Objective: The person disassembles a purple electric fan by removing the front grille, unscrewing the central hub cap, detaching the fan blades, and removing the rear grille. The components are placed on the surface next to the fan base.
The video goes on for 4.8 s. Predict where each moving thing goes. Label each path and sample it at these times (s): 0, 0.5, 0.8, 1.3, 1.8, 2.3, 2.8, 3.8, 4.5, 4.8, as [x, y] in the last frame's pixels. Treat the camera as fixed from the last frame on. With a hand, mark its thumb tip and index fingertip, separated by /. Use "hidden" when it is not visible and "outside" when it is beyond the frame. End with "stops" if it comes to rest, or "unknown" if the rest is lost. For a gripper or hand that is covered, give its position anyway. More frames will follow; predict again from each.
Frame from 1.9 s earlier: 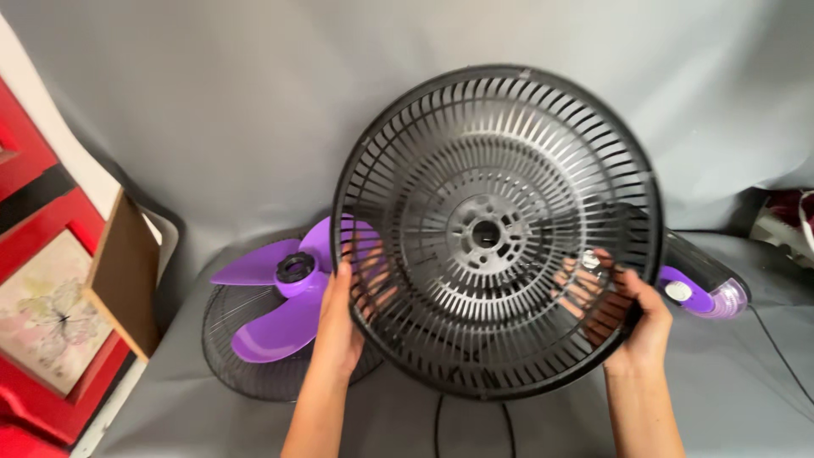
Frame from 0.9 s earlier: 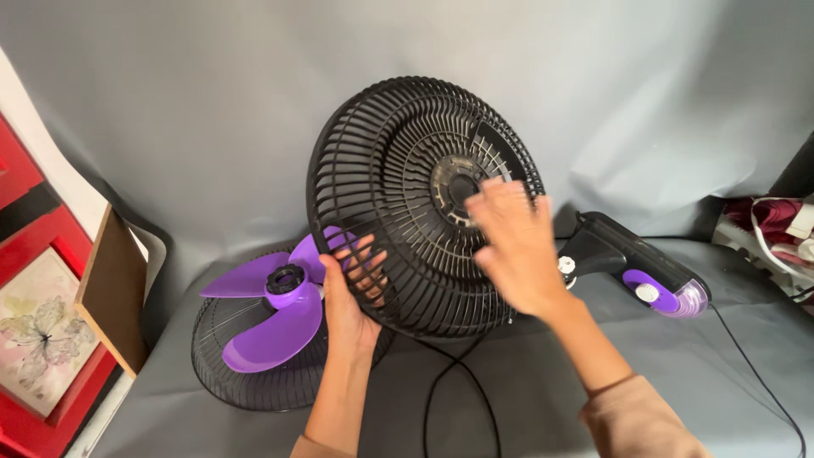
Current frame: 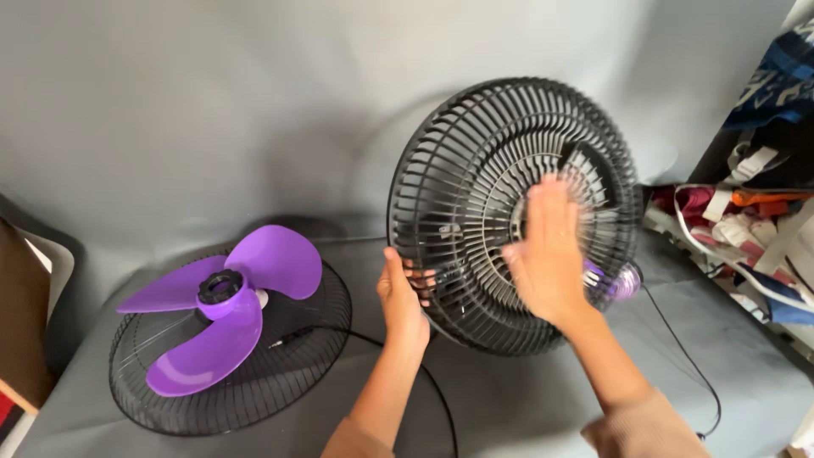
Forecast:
black plastic rear fan grille: [521, 216] [514, 214] [503, 193] [508, 199] [486, 192] [471, 194] [484, 195] [489, 199] [462, 183] [464, 180]
left hand: [387, 254]/[411, 266] [396, 253]/[419, 270] [368, 252]/[398, 267] [370, 259]/[401, 272] [357, 255]/[389, 264] [357, 259]/[387, 270] [367, 259]/[398, 267] [375, 257]/[405, 276] [366, 257]/[398, 268] [366, 255]/[397, 269]
right hand: [534, 224]/[576, 174] [558, 194]/[605, 155] [508, 248]/[513, 206] [502, 254]/[520, 202] [507, 232]/[524, 179] [509, 270]/[502, 248] [454, 288]/[454, 220] [504, 215]/[507, 160] [460, 314]/[483, 263] [454, 300]/[466, 245]

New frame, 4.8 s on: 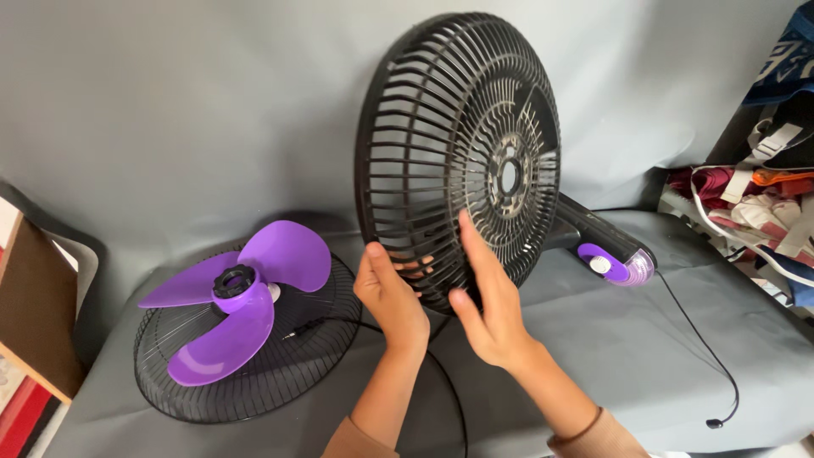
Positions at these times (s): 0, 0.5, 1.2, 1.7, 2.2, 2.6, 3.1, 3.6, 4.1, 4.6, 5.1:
black plastic rear fan grille: [468, 168] [509, 163] [585, 181] [596, 193] [565, 223] [521, 255] [524, 249] [524, 243] [516, 250] [482, 234] [468, 221]
black and purple fan motor body: [567, 223] [567, 223] [567, 223] [567, 223] [549, 222] [552, 228] [555, 228] [557, 215] [559, 217] [545, 220] [535, 216]
left hand: [371, 246]/[402, 260] [435, 245]/[448, 251] [483, 301]/[475, 258] [456, 267]/[422, 242] [463, 264]/[439, 232] [469, 264]/[454, 239] [468, 251]/[456, 232] [442, 232]/[434, 221] [481, 225]/[475, 214] [453, 233]/[449, 220] [448, 224]/[446, 212]
right hand: [458, 290]/[469, 234] [641, 211]/[630, 231] [714, 195]/[686, 185] [704, 275]/[681, 236] [651, 300]/[616, 262] [639, 304]/[587, 273] [643, 300]/[586, 254] [642, 299]/[607, 291] [633, 297]/[586, 262] [608, 275]/[571, 250] [586, 244]/[551, 225]

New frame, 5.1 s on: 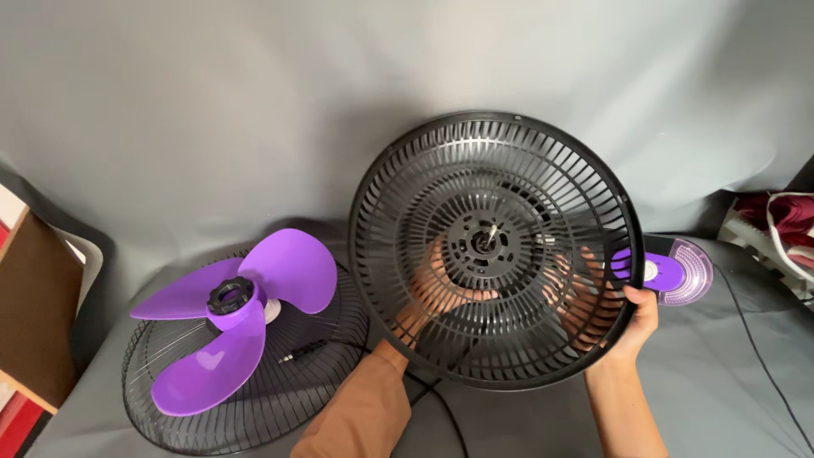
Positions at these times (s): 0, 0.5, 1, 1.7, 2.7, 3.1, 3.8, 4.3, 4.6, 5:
black ring lock nut: [230, 295] [230, 295] [230, 295] [230, 295] [230, 295] [230, 295] [211, 279] [461, 188] [481, 224] [485, 238]
left hand: [465, 245]/[464, 231] [460, 244]/[465, 233] [358, 249]/[370, 238] [483, 244]/[472, 236] [486, 274]/[471, 207] [489, 282]/[469, 212] [486, 281]/[469, 211] [476, 290]/[463, 215] [478, 292]/[463, 218] [480, 288]/[457, 210]
right hand: [630, 287]/[587, 257] [626, 278]/[585, 253] [621, 281]/[587, 257] [618, 289]/[591, 264] [475, 247]/[476, 218] [224, 297]/[162, 300] [204, 298]/[171, 279] [455, 223]/[430, 158] [490, 253]/[464, 201] [489, 261]/[470, 217]

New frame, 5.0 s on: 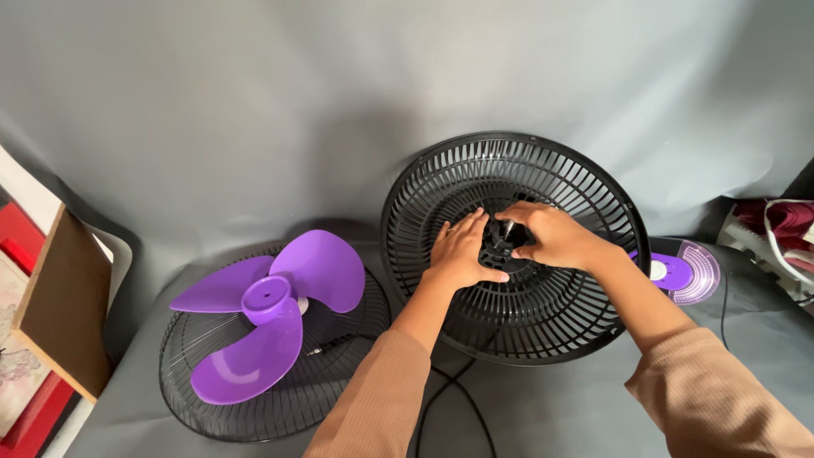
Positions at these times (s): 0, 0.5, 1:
right hand: [517, 258]/[499, 217] [512, 263]/[494, 225] [511, 269]/[500, 198]

